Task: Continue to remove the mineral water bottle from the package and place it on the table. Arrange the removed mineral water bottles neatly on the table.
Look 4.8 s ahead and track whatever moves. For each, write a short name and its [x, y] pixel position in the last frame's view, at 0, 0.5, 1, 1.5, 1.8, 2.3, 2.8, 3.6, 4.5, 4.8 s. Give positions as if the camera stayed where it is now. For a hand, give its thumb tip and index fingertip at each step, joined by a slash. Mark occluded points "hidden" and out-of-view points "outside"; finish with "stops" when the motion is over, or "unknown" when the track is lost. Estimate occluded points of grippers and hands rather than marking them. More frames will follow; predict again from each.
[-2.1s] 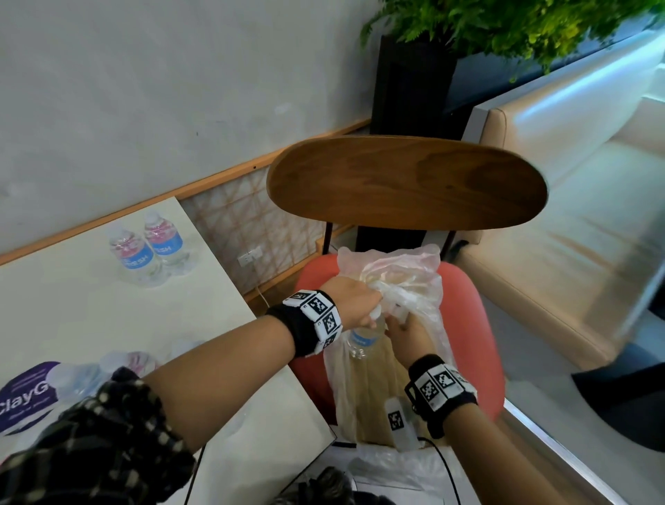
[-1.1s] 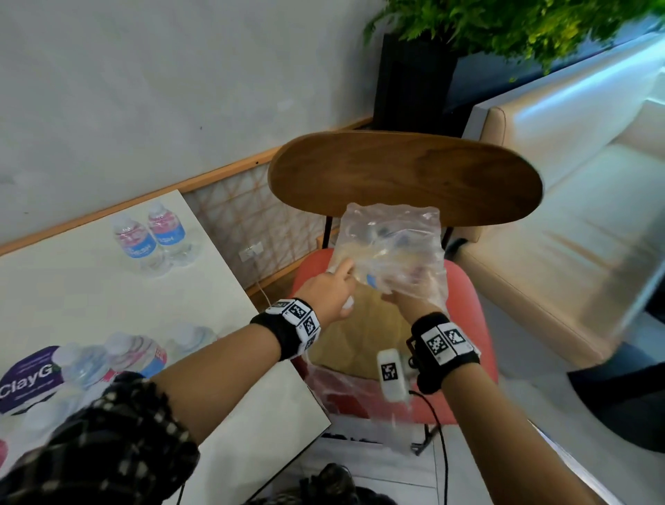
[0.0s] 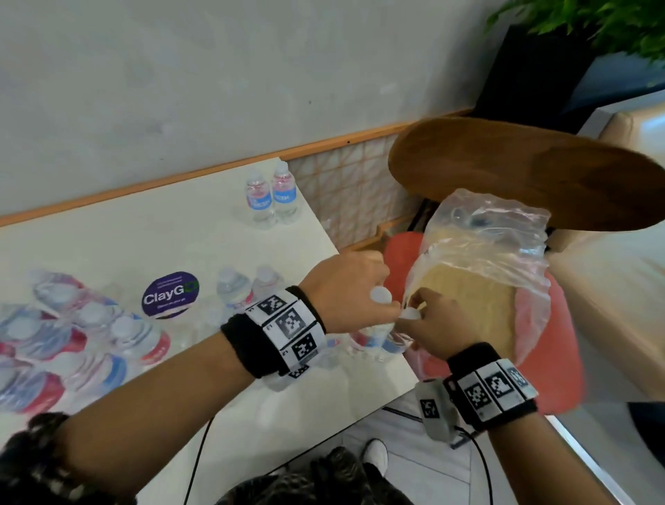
small water bottle: [374, 325] [290, 368] [205, 277] [109, 272] [118, 292] [115, 306] stops
small water bottle: [403, 329] [372, 331] [363, 333] [353, 337] [345, 341] [326, 346] [318, 350] [256, 370] [249, 372] [233, 375]
small water bottle: hidden hidden [163, 404] [163, 404] [163, 404] [163, 404] [163, 404] [163, 404] [53, 442] [42, 441]
small water bottle: hidden hidden [205, 390] [205, 390] [205, 390] [205, 390] [205, 390] [172, 406] [140, 419] [144, 429]
small water bottle: hidden hidden [244, 360] [244, 360] [244, 360] [244, 360] [221, 357] [184, 352] [155, 359] [155, 359]
left hand: [403, 301]/[367, 295] [332, 343]/[307, 332] [227, 219]/[198, 233] [166, 220]/[130, 217] [165, 266]/[131, 251] [160, 280]/[158, 258] [233, 421]/[275, 339] [142, 403]/[192, 372] [95, 443]/[140, 373] [137, 422]/[155, 388]
right hand: [395, 324]/[408, 314] [355, 349]/[375, 322] [346, 348]/[371, 318] [337, 353]/[364, 328] [330, 357]/[359, 332] [311, 366]/[331, 339] [294, 373]/[320, 337] [233, 396]/[259, 354] [232, 402]/[259, 358] [213, 401]/[236, 362]

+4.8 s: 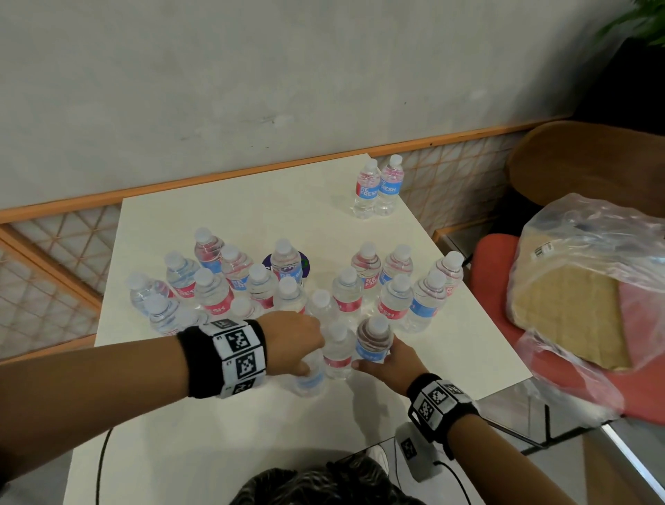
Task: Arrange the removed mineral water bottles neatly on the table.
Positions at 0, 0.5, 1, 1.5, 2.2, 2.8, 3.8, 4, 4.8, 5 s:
small water bottle: [374, 340] [344, 345] stops
small water bottle: [309, 375] [276, 369] stops
small water bottle: [339, 348] [310, 358] stops
small water bottle: [348, 293] [348, 293] [357, 297] [319, 285] hidden hidden hidden hidden hidden hidden
small water bottle: [395, 299] [395, 299] [395, 299] [342, 299] [328, 296] stops
small water bottle: [427, 298] [427, 298] [425, 296] [378, 309] [361, 311] stops
small water bottle: [448, 273] [448, 273] [448, 273] [448, 273] [448, 273] [415, 277] [420, 265] [422, 261] [430, 247] [428, 245]
small water bottle: [397, 266] [397, 266] [397, 266] [397, 266] [399, 278] [386, 276] [365, 276] [372, 273] [345, 206] [338, 216]
left hand: [312, 366]/[315, 341] [308, 348]/[282, 323] [353, 287]/[352, 269] [301, 273]/[309, 261] [407, 271]/[411, 247] [381, 265]/[390, 252] [358, 262]/[352, 248] [370, 262]/[356, 247] [330, 201]/[324, 195] [328, 212]/[322, 201]
right hand: [354, 362]/[365, 332] [355, 373]/[370, 339] [411, 316]/[432, 296] [369, 327]/[384, 309] [446, 285]/[470, 255] [407, 266]/[409, 255] [414, 257]/[414, 245] [416, 253]/[417, 241] [424, 241]/[424, 229] [422, 237]/[424, 226]

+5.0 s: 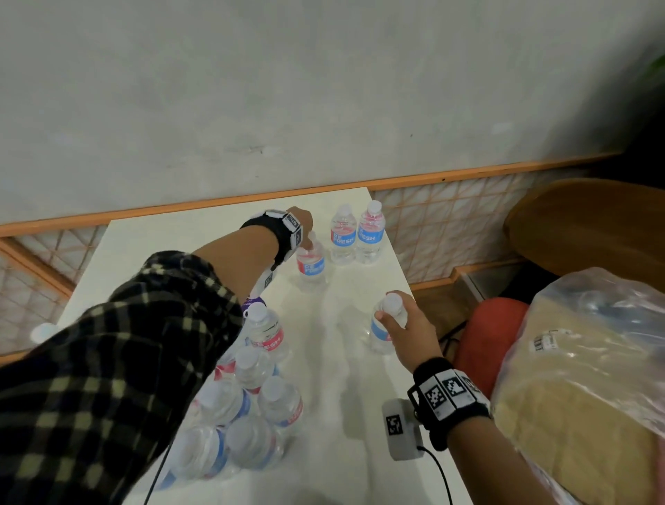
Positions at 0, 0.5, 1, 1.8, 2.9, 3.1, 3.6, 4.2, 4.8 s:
small water bottle: [281, 402] [281, 402] [317, 386] [397, 360] [399, 347] [397, 341] stops
small water bottle: [387, 321] [387, 322] [387, 322] [387, 322] [320, 292] [291, 265] [287, 256] [291, 242] [289, 239]
small water bottle: [311, 260] [311, 264] [312, 252] [318, 234] stops
left hand: [301, 255]/[297, 242] [308, 245]/[308, 235] [314, 232]/[306, 229] [316, 221]/[311, 218] [318, 283]/[331, 274] [292, 255]/[294, 244] [286, 244]/[293, 229] [295, 225]/[286, 212] [298, 225]/[291, 199]
right hand: [379, 311]/[386, 296] [308, 405]/[307, 360] [306, 403]/[304, 359] [392, 375]/[398, 334] [390, 359]/[400, 324] [387, 353]/[398, 321] [386, 349]/[396, 317] stops

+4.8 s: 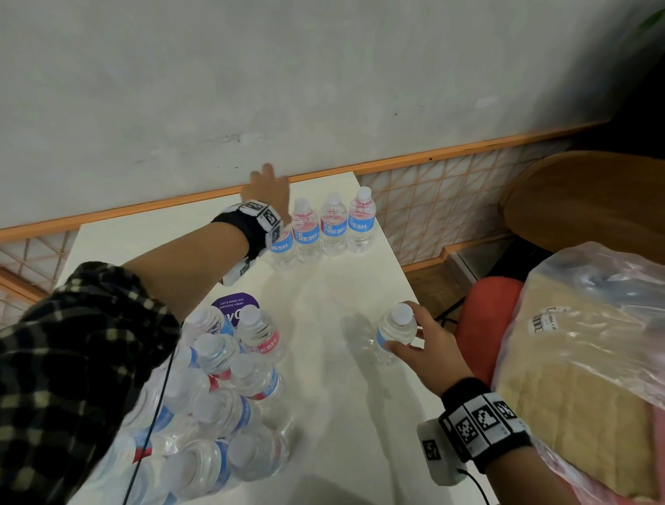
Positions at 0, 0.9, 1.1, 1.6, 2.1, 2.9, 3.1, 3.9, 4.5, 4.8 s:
small water bottle: [256, 453] [256, 453] [256, 452] [306, 419] [389, 341] stops
small water bottle: [395, 330] [345, 328] [329, 327] [325, 322] [339, 265] [326, 268] [292, 275] [288, 269] [282, 268] [282, 267]
left hand: [286, 219]/[276, 191] [351, 313]/[353, 300] [333, 311]/[335, 299] [330, 301]/[331, 291] [341, 245]/[339, 236] [329, 243]/[310, 244] [301, 241]/[278, 245] [286, 246]/[275, 240] [279, 246]/[269, 232] [284, 246]/[271, 225]
right hand: [385, 343]/[396, 307] [286, 454]/[275, 426] [251, 456]/[228, 417] [308, 418]/[290, 391] [391, 343]/[391, 317] [383, 347]/[388, 313] stops

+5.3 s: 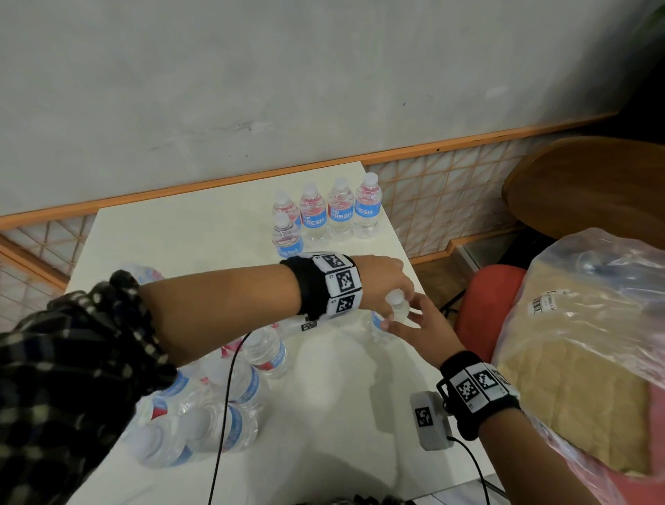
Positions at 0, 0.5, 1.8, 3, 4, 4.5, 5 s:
small water bottle: [390, 314] [327, 283] [318, 241] [318, 239] [321, 235] stops
small water bottle: [265, 351] [265, 351] [384, 329] [385, 328] [388, 330] stops
small water bottle: [268, 308] [268, 308] [268, 308] [268, 308] [354, 330] [352, 259] [348, 243]
left hand: [395, 316]/[408, 301] [331, 265]/[333, 258] [322, 218]/[319, 209] [324, 224]/[321, 211] [360, 313]/[363, 300] [366, 235]/[361, 223] [350, 221]/[347, 212]
right hand: [382, 323]/[399, 297] [313, 351]/[307, 334] [386, 322]/[378, 306] [391, 324]/[380, 306] [388, 323]/[386, 304] stops

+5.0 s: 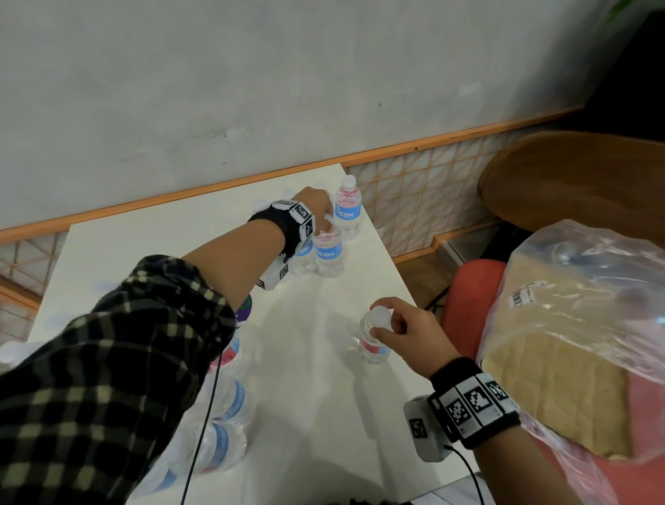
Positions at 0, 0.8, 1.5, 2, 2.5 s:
small water bottle: [376, 334] [376, 332] [376, 331] [374, 331] [322, 340]
small water bottle: [328, 248] [326, 236] stops
left hand: [330, 226]/[326, 217] [322, 217]/[322, 204] [340, 221]/[347, 198] [374, 327]/[382, 309] [326, 336]/[322, 319]
right hand: [375, 327]/[372, 308] [375, 327]/[371, 311] [375, 327]/[372, 310] [383, 348]/[399, 345] [317, 367]/[318, 316]

